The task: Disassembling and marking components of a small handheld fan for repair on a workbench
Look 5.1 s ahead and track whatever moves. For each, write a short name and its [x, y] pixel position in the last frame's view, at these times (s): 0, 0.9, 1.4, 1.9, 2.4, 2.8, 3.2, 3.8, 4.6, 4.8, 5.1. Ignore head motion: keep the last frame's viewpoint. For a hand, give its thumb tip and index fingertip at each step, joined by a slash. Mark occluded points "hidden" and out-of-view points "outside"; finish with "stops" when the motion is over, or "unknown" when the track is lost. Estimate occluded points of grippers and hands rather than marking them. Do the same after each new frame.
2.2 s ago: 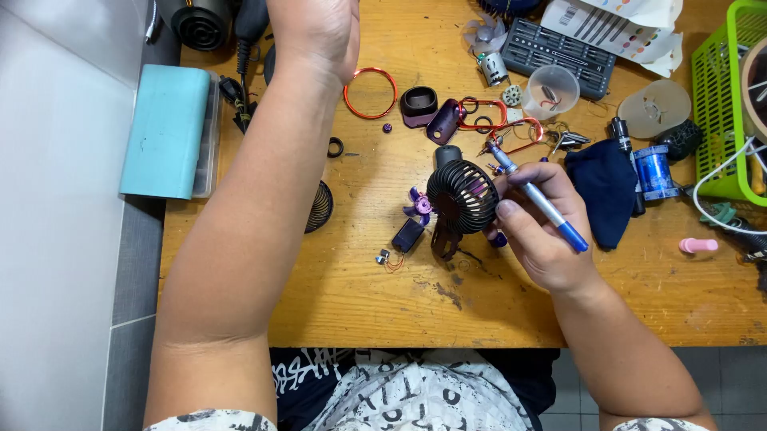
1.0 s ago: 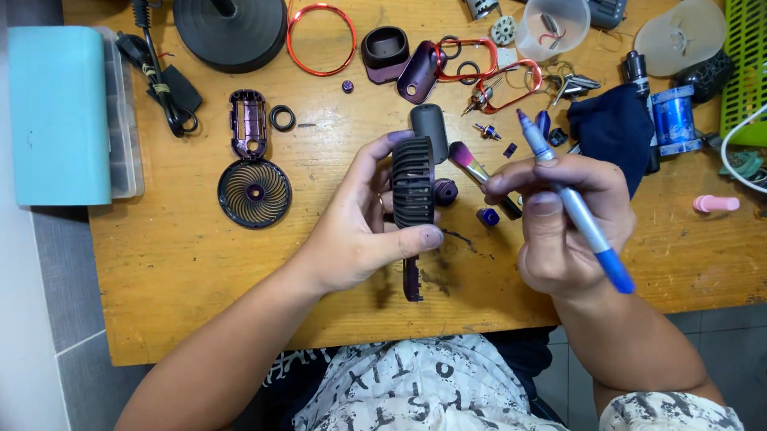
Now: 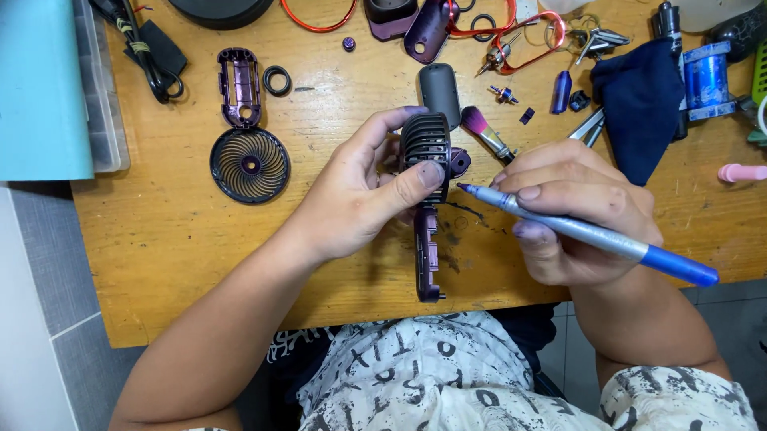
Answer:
black and purple fan housing with grille and handle: [427, 165] hidden hidden [339, 122] [405, 131] [416, 139] [417, 136] [415, 137] [416, 144] stops
blue and silver marker pen: [584, 232] hidden hidden [719, 192] [563, 183] [542, 194] [546, 200] [547, 205] [553, 212] [557, 201] [558, 203]
right hand: [524, 222]/[523, 199] [758, 333]/[752, 368] unknown

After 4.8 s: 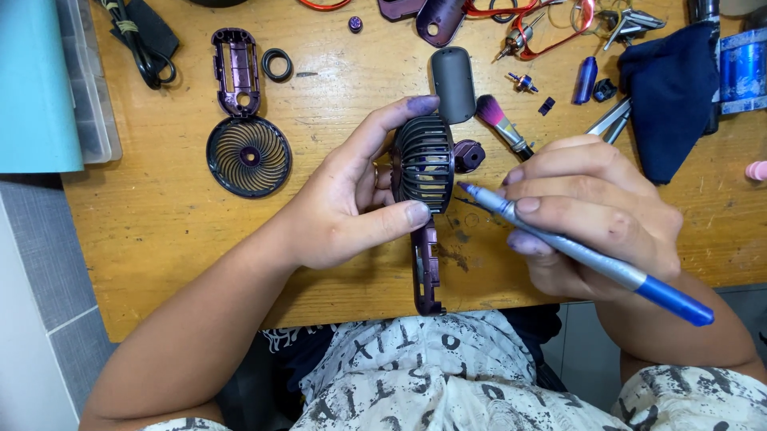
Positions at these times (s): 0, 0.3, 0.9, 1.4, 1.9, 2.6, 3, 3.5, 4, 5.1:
black and purple fan housing with grille and handle: [425, 175] [425, 177] [427, 181] [428, 185] [428, 190] [428, 195] [426, 197] stops
blue and silver marker pen: [581, 253] [582, 255] [577, 271] [592, 264] [610, 254] [619, 249] [618, 264] [583, 271] [599, 262] [602, 259]
left hand: [426, 212]/[433, 107] [428, 215]/[437, 108] [428, 218]/[438, 110] [428, 226]/[443, 118] [426, 229]/[446, 123] [425, 235]/[446, 133] [410, 217]/[442, 135] [420, 215]/[445, 139] [422, 216]/[447, 138] [423, 225]/[450, 149]
right hand: [511, 233]/[515, 211] [512, 239]/[512, 213] [512, 254]/[508, 226] [521, 247]/[520, 224] [529, 242]/[528, 219] [536, 236]/[539, 215] [539, 248]/[538, 225] [516, 257]/[518, 235] [524, 253]/[522, 227] [531, 242]/[527, 219]

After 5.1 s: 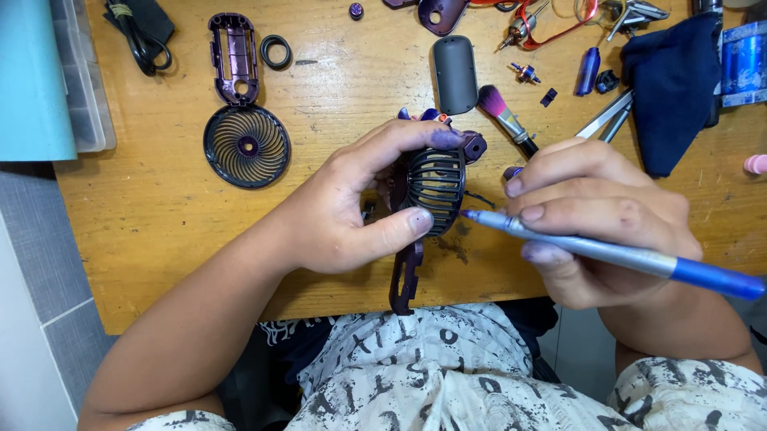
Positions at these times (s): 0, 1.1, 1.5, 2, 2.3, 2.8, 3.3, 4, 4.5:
blue and silver marker pen: [609, 251] [608, 247] [649, 233] [596, 267] [576, 271] [585, 265] [584, 265] [581, 262] [604, 253]
left hand: [425, 217]/[454, 138] [431, 231]/[457, 151] [426, 240]/[447, 141] [412, 225]/[438, 120] [411, 221]/[437, 118] [411, 221]/[437, 118] [410, 221]/[438, 121] [411, 226]/[439, 125] [409, 230]/[443, 128]
right hand: [536, 235]/[532, 211] [533, 231]/[532, 209] [577, 222]/[572, 194] [530, 254]/[529, 228] [515, 252]/[514, 230] [517, 249]/[517, 222] [515, 255]/[514, 224] [516, 246]/[516, 224] [530, 235]/[532, 212]

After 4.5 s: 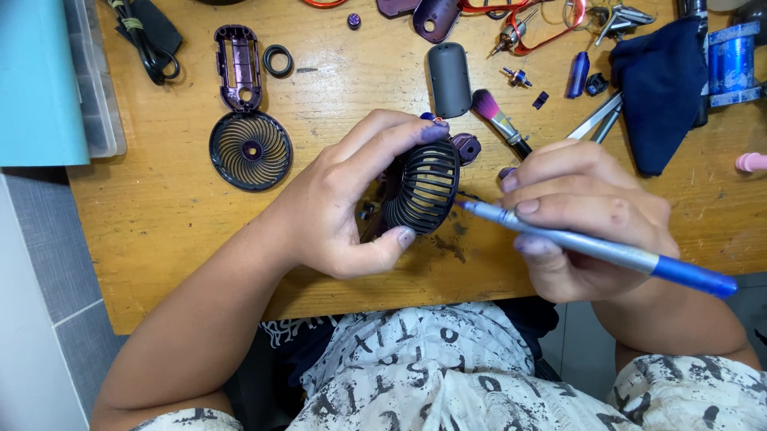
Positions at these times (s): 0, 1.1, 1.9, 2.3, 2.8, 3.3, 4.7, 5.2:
black and purple fan housing with grille and handle: [422, 187] [425, 190] [423, 190] [424, 192] [396, 165] [413, 167] [414, 176] [410, 177]
blue and silver marker pen: [593, 247] [587, 260] [594, 262] [588, 251] [616, 236] [567, 251] [565, 261] [555, 254]
left hand: [405, 229]/[436, 129] [407, 230]/[437, 131] [406, 231]/[436, 132] [406, 234]/[435, 135] [408, 204]/[416, 128] [407, 216]/[422, 128] [403, 221]/[425, 134] [402, 223]/[422, 135]
right hand: [522, 231]/[523, 209] [517, 244]/[514, 221] [522, 248]/[519, 221] [520, 233]/[520, 209] [551, 219]/[558, 198] [509, 239]/[516, 211] [503, 250]/[501, 223] [500, 248]/[496, 219]

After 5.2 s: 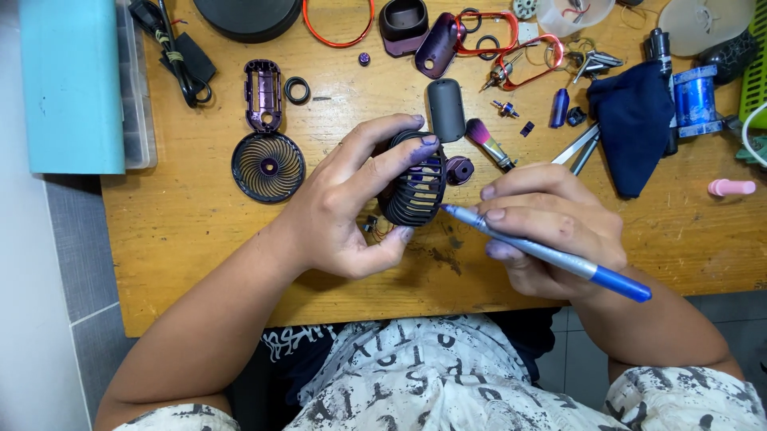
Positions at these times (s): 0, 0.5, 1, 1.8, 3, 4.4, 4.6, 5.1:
black and purple fan housing with grille and handle: [413, 183] [413, 184] [414, 185] [423, 185] [426, 179] [427, 173] stops
blue and silver marker pen: [544, 251] [547, 258] [552, 253] [588, 250] [573, 238] [575, 249] stops
left hand: [405, 227]/[425, 145] [406, 227]/[426, 147] [406, 227]/[427, 147] [418, 227]/[420, 136] [428, 227]/[424, 134] [426, 221]/[424, 126] stops
right hand: [494, 246]/[490, 221] [493, 252]/[490, 225] [497, 248]/[494, 223] [537, 239]/[535, 214] [520, 235]/[520, 211] [513, 243]/[517, 216] [515, 239]/[518, 215] [510, 244]/[513, 219]

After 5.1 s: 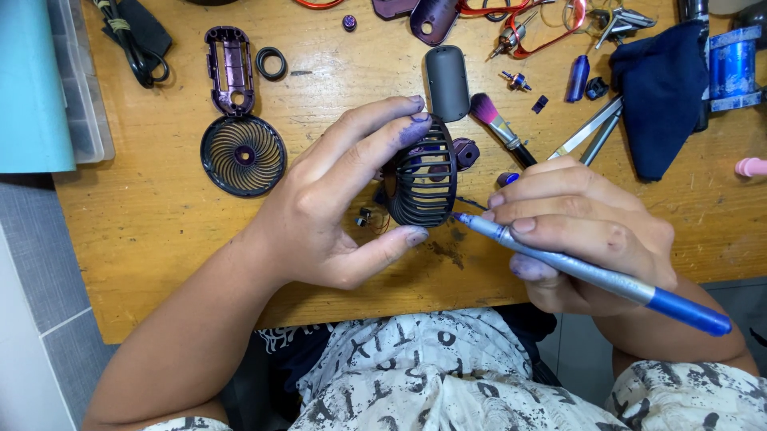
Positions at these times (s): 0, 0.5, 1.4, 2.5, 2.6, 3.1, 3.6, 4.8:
black and purple fan housing with grille and handle: [422, 175] [421, 175] [421, 176] [417, 183] [417, 184] [413, 184] stops
blue and silver marker pen: [587, 271] [574, 279] [569, 280] [574, 272] [572, 267] [579, 272] [572, 256] [550, 276]
left hand: [423, 228]/[415, 121] [422, 228]/[414, 121] [422, 227]/[415, 122] [411, 228]/[427, 146] stops
right hand: [516, 258]/[520, 230] [508, 267]/[507, 236] [502, 267]/[503, 241] [507, 259]/[502, 230] [505, 255]/[503, 227] [508, 257]/[507, 232] [507, 245]/[506, 214] [491, 266]/[483, 241]

